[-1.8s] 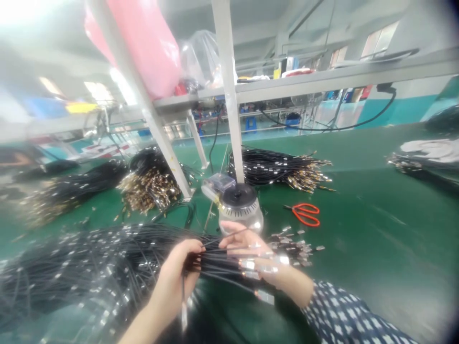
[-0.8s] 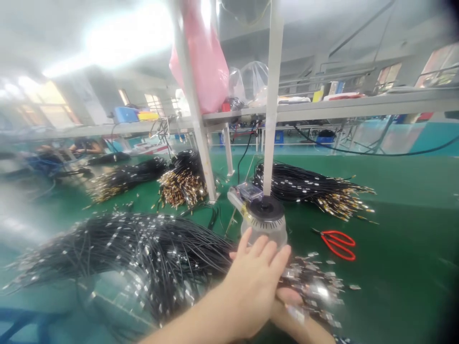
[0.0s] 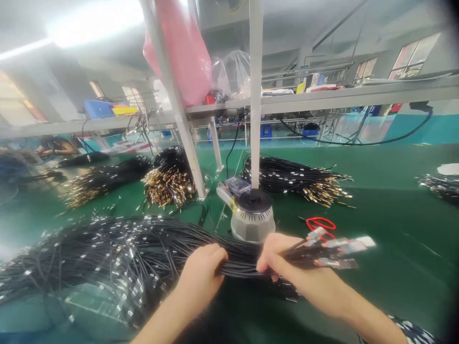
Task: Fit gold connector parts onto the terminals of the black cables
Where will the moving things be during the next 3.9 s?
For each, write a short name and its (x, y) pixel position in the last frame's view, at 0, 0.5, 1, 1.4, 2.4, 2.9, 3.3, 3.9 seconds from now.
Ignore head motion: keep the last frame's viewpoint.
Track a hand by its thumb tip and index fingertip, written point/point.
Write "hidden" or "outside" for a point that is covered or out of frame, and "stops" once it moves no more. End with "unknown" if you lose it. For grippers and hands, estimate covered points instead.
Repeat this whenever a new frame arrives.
bunch of black cables with silver terminals: (247, 263) (237, 255) (230, 249) (223, 257) (224, 270) (226, 266) (229, 268) (214, 261)
left hand: (216, 275)/(229, 271) (257, 269)/(256, 260) (249, 249)/(245, 261) (250, 260)/(248, 258) (256, 274)/(249, 274) (255, 267)/(251, 268) (262, 277)/(254, 273) (245, 267)/(246, 269)
right hand: (261, 251)/(261, 274) (221, 324)/(221, 299) (253, 275)/(256, 298) (241, 307)/(247, 298) (252, 296)/(252, 308) (256, 286)/(257, 299) (257, 297)/(264, 299) (255, 199)/(251, 200)

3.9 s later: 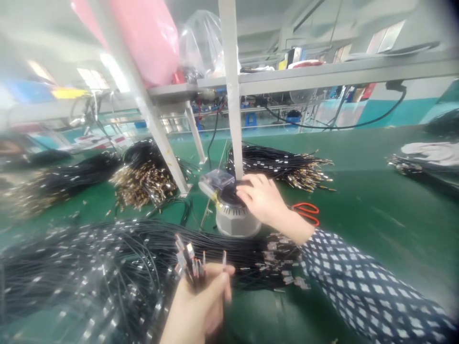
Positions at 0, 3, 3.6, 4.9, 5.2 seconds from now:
bunch of black cables with silver terminals: (194, 269) (206, 278) (218, 282) (219, 295) (218, 296)
small gold tape piece: hidden (260, 265) hidden (247, 278) (246, 278)
left hand: (230, 270)/(232, 272) (240, 281)/(239, 283) (252, 283)/(245, 294) (250, 290)/(241, 271) (250, 291)/(241, 271)
right hand: (239, 193)/(235, 194) (257, 236)/(258, 295) (250, 248)/(240, 283) (249, 279)/(255, 288) (248, 279)/(254, 288)

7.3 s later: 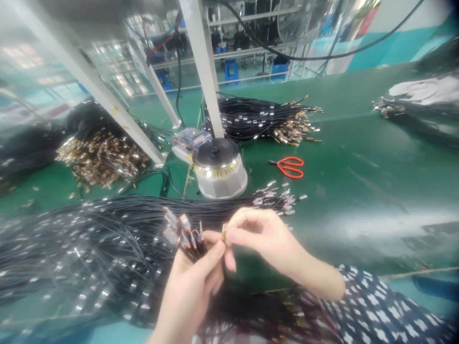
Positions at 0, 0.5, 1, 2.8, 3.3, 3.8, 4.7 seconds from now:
bunch of black cables with silver terminals: (189, 243) (194, 242) (206, 242) hidden hidden (200, 231) (204, 235)
small gold tape piece: hidden hidden hidden hidden hidden (241, 154) (235, 221)
left hand: (226, 238)/(225, 245) (233, 243)/(232, 252) (239, 251)/(243, 251) unknown
right hand: (224, 234)/(230, 243) (220, 239)/(231, 243) (240, 216)/(238, 234) (237, 147)/(237, 158) (242, 143)/(241, 146) (238, 149)/(241, 147) (236, 229)/(241, 236)

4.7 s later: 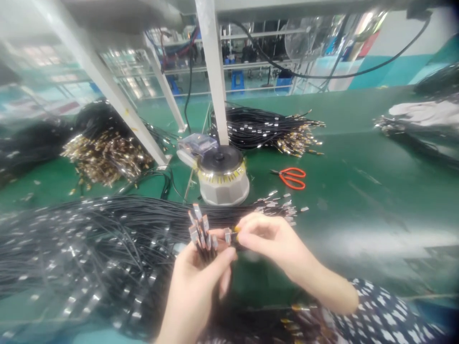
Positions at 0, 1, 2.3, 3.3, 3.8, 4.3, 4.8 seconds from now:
small gold tape piece: (237, 229) (230, 242) (226, 241) (226, 244) (270, 289) hidden hidden
small gold tape piece: hidden hidden hidden hidden (237, 234) (234, 219) (230, 227)
left hand: (235, 246)/(227, 238) (235, 250)/(231, 241) (233, 247)/(224, 249) (235, 249)/(229, 252) (238, 256)/(236, 254) (238, 247)/(241, 255) (239, 256)/(235, 252)
right hand: (238, 238)/(242, 245) (232, 240)/(236, 248) (233, 241)/(236, 249) (230, 243)/(236, 251) (242, 239)/(238, 250) (235, 234)/(237, 239) (236, 236)/(239, 246)

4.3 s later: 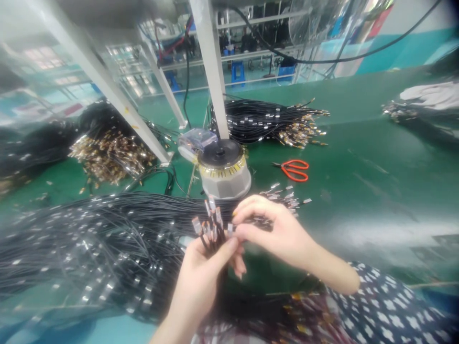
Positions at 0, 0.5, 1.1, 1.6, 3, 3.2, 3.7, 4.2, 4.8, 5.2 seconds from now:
bunch of black cables with silver terminals: (212, 233) (206, 242) (201, 238) (196, 238) (208, 241) (204, 240) (205, 240) (206, 241) (201, 240) (200, 238)
small gold tape piece: (235, 211) (231, 219) (238, 237) (241, 239) (241, 237) (240, 232) (235, 232) (235, 233) (231, 232) (228, 233)
left hand: (240, 239)/(243, 246) (241, 247)/(237, 243) (234, 235)/(236, 238) (233, 235)/(227, 243) (236, 239)/(231, 236) (236, 239)/(231, 227) (238, 239)/(237, 225) (236, 236)/(237, 228) (239, 240)/(230, 245) (235, 239)/(227, 244)
right hand: (237, 226)/(239, 231) (237, 228)/(241, 238) (240, 233)/(249, 227) (244, 235)/(250, 234) (244, 235)/(256, 233) (240, 232)/(253, 226) (238, 231)/(250, 225) (239, 231)/(249, 228) (238, 224)/(246, 223) (238, 224)/(237, 228)

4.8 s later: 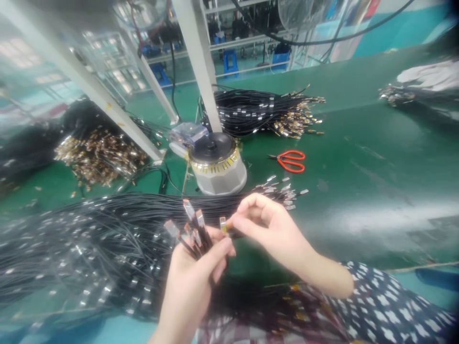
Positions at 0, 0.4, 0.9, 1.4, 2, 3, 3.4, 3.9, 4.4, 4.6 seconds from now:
bunch of black cables with silver terminals: (194, 239) (194, 237) (191, 235) (195, 236) (203, 232) (200, 235) (197, 233) (196, 233) stops
small gold tape piece: (224, 229) (223, 230) (224, 233) (227, 231) (259, 273) hidden hidden hidden hidden hidden
small gold tape piece: hidden hidden hidden hidden hidden hidden hidden (234, 139) (241, 131) (231, 192)
left hand: (233, 236)/(225, 242) (230, 236)/(222, 241) (229, 236)/(227, 242) (233, 238)/(227, 241) (234, 242)/(232, 240) (230, 235)/(229, 232) (230, 235)/(231, 236) unknown
right hand: (232, 221)/(240, 219) (231, 220)/(231, 224) (225, 226)/(232, 235) (228, 230)/(236, 237) (244, 242)/(243, 256) (247, 316)/(239, 316) (243, 145)/(241, 145) (234, 133)/(235, 136) (239, 138)/(239, 132) (233, 191)/(234, 194)

